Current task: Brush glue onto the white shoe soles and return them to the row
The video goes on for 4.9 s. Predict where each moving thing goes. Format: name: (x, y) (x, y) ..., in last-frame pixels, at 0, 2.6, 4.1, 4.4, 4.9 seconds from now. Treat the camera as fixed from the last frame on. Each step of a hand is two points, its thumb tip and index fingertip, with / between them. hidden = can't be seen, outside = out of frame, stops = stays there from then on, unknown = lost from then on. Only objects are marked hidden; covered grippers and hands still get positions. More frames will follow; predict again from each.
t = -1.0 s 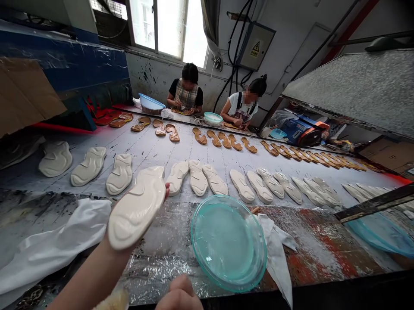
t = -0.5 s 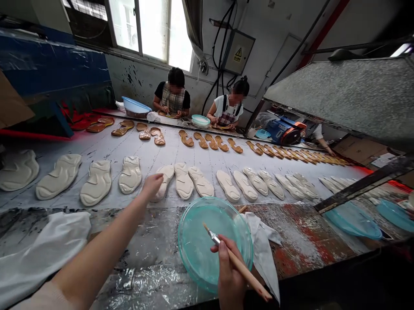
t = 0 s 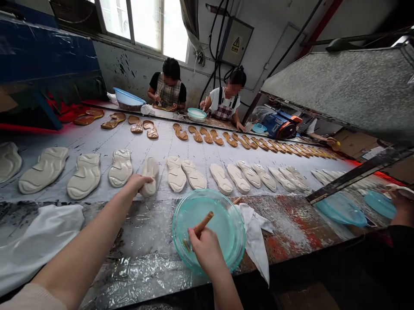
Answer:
wooden-handled glue brush: (199, 230) (134, 288) (208, 232) (178, 277) (176, 279)
white shoe sole: hidden (122, 214) (106, 256) (124, 240) (112, 247)
right hand: (191, 225)/(195, 238) (155, 286)/(139, 278) (201, 224)/(199, 239) (163, 269)/(157, 263) (157, 269)/(142, 268)

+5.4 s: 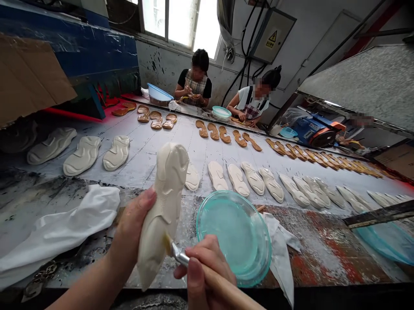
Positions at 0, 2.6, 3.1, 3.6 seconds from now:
wooden-handled glue brush: (207, 275) hidden (170, 270) (270, 263)
white shoe sole: (163, 211) (146, 211) (128, 154) (110, 148)
left hand: (158, 190)/(163, 203) (149, 179)/(163, 167) (113, 150)/(127, 143) unknown

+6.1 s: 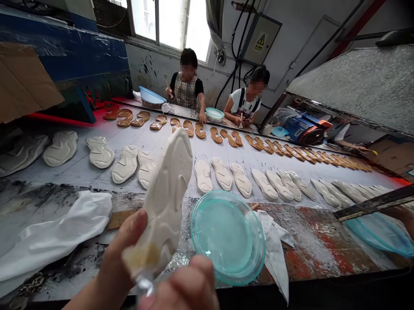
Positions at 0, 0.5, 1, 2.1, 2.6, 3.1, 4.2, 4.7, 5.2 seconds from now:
wooden-handled glue brush: hidden hidden (217, 268) (226, 230) (194, 279) (221, 268) hidden (176, 272) (231, 232)
white shoe sole: (166, 200) (156, 203) (163, 230) (132, 228) (162, 224) (158, 225) (140, 188) (149, 206) (147, 213)
left hand: (152, 212)/(172, 207) (146, 194)/(168, 192) (166, 220)/(173, 229) (129, 207)/(153, 205) (161, 201)/(178, 203) (156, 206)/(169, 210) (135, 179)/(140, 169) (144, 176)/(164, 170) (144, 183)/(159, 182)

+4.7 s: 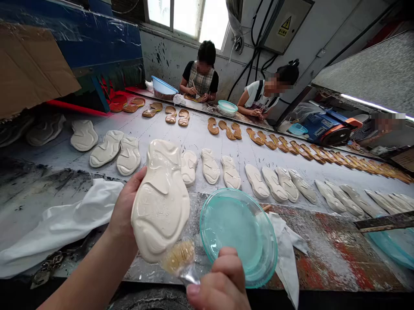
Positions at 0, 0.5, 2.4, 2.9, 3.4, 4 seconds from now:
wooden-handled glue brush: (188, 273) (248, 236) (254, 239) (246, 232) (236, 228) (245, 255)
white shoe sole: (160, 200) (158, 207) (144, 147) stops
white shoe sole: (189, 167) hidden hidden (179, 161) (166, 157) (186, 189)
left hand: (155, 168)/(176, 163) (155, 175)/(171, 174) unknown
right hand: (191, 288)/(180, 285) (209, 232)/(199, 239) (238, 227)/(232, 234) (234, 222)/(232, 237) (226, 221)/(225, 234) (229, 242)/(219, 239)

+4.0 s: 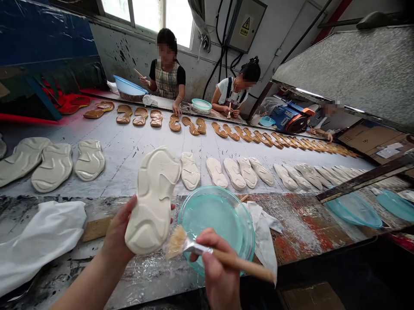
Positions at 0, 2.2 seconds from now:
wooden-handled glue brush: (219, 256) (183, 301)
white shoe sole: (153, 200) (145, 242)
left hand: (143, 196)/(163, 197) (144, 223)/(156, 235)
right hand: (202, 246)/(194, 245) (199, 294)/(184, 291)

